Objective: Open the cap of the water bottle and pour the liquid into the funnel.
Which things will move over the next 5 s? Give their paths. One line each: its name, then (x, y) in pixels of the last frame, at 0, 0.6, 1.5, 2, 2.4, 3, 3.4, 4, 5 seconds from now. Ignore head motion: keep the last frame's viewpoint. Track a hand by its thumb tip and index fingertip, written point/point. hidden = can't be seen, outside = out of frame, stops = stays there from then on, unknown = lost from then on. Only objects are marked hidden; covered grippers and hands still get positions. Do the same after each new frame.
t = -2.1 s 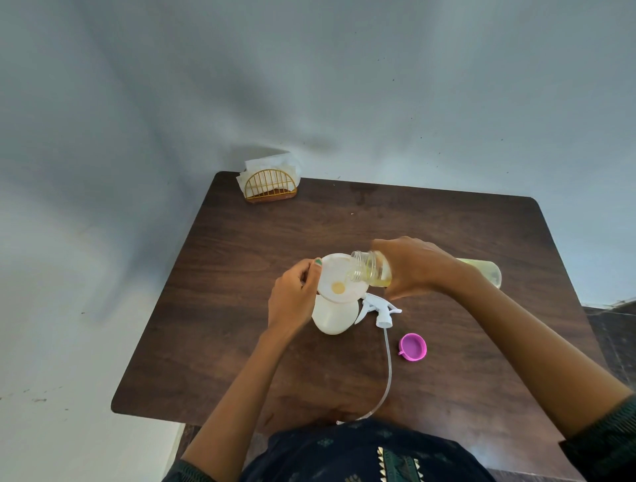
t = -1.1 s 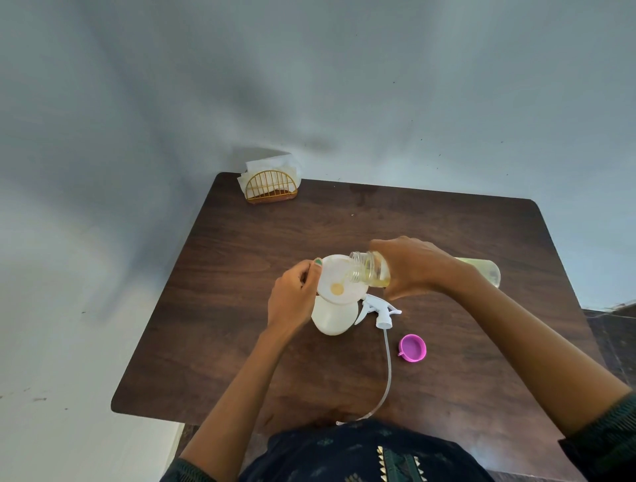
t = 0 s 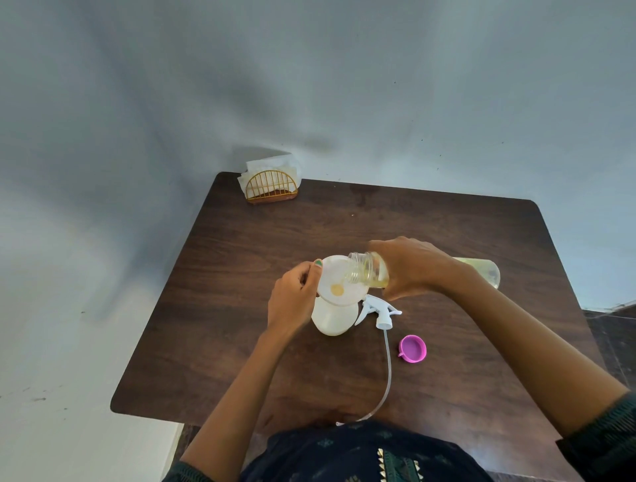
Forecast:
left hand: (316, 262)/(315, 290) (317, 262)/(319, 285) (319, 263)/(323, 282) (319, 265)/(323, 284) (320, 266)/(324, 280) (320, 267)/(326, 281) (320, 266)/(325, 283) (319, 268)/(324, 286) (322, 266)/(326, 281)

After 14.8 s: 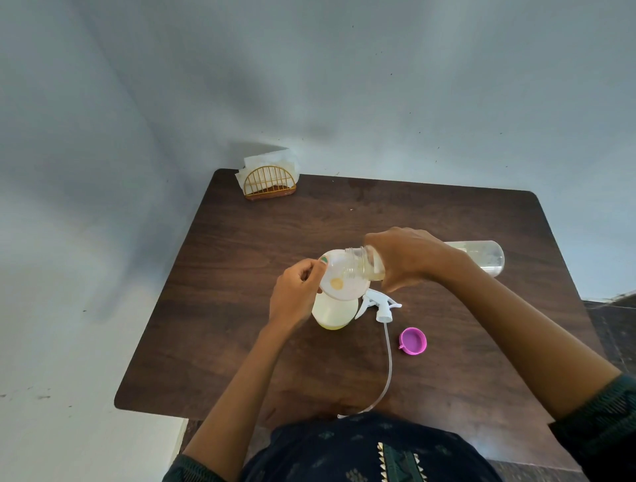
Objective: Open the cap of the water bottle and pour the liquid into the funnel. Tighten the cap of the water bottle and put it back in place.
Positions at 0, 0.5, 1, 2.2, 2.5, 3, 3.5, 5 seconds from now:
clear water bottle: (424, 259) (425, 260) (426, 260) (419, 257) (421, 227) (417, 188) (375, 176) (376, 151)
purple bottle cap: (412, 341) (412, 341) (412, 341) (412, 341) (412, 341) (412, 341) (412, 341) (410, 16)
left hand: (323, 260)/(328, 279) (324, 261)/(327, 281) (324, 261)/(328, 280) (304, 245)/(321, 265) (306, 226)/(303, 220) (437, 225)/(409, 184) (406, 209)/(381, 185) (406, 174)/(377, 145)
right hand: (379, 282)/(367, 254) (380, 282)/(368, 253) (381, 282)/(370, 254) (381, 263)/(380, 239) (388, 221)/(393, 202) (383, 178)/(394, 137) (406, 287)/(419, 238) (388, 50)/outside

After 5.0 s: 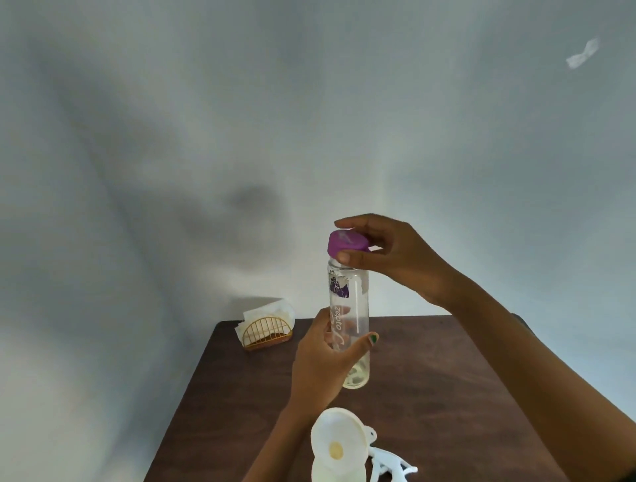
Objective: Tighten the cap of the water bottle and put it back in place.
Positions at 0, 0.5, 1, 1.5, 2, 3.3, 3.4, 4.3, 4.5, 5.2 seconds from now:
clear water bottle: (349, 318) (354, 325) (357, 331) (349, 332) (349, 333) (348, 340) (345, 341) (332, 323) (321, 309) (315, 304)
purple bottle cap: (348, 244) (358, 257) (362, 269) (349, 271) (350, 273) (350, 280) (347, 281) (332, 294) (320, 285) (312, 280)
left hand: (377, 337)/(350, 311) (379, 344)/(351, 315) (381, 349)/(350, 321) (372, 351)/(342, 323) (375, 351)/(344, 326) (374, 360)/(342, 332) (371, 361)/(340, 333) (346, 340)/(335, 321) (337, 318)/(323, 311) (333, 314)/(300, 303)
right hand: (339, 259)/(336, 224) (341, 272)/(349, 247) (342, 267)/(348, 260) (350, 272)/(330, 257) (346, 277)/(332, 264) (329, 274)/(341, 268) (336, 289)/(333, 266) (329, 311)/(331, 283) (317, 300)/(321, 278) (308, 296)/(318, 275)

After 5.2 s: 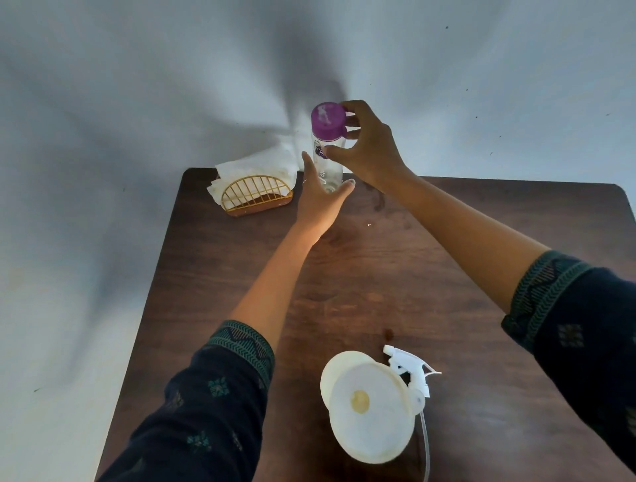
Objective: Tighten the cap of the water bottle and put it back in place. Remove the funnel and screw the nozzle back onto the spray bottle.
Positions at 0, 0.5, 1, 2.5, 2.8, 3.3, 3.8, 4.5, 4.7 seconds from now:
white plastic funnel: (370, 410) (370, 410) (370, 410) (371, 405) (391, 389) (411, 262) (394, 210) (391, 191) (396, 192)
left hand: (359, 182)/(304, 154) (329, 249)/(318, 223) (336, 392)/(335, 379) (345, 398)/(330, 361) (323, 380)/(336, 363) (406, 283)/(397, 251) (408, 227)/(364, 205) (398, 207)/(354, 187) (382, 214)/(347, 191)
right hand: (320, 151)/(339, 110) (418, 191)/(426, 169) (397, 370)/(390, 349) (406, 399)/(391, 389) (427, 375)/(413, 367) (433, 279)/(439, 233) (399, 243)/(421, 191) (397, 224)/(417, 167) (407, 230)/(428, 175)

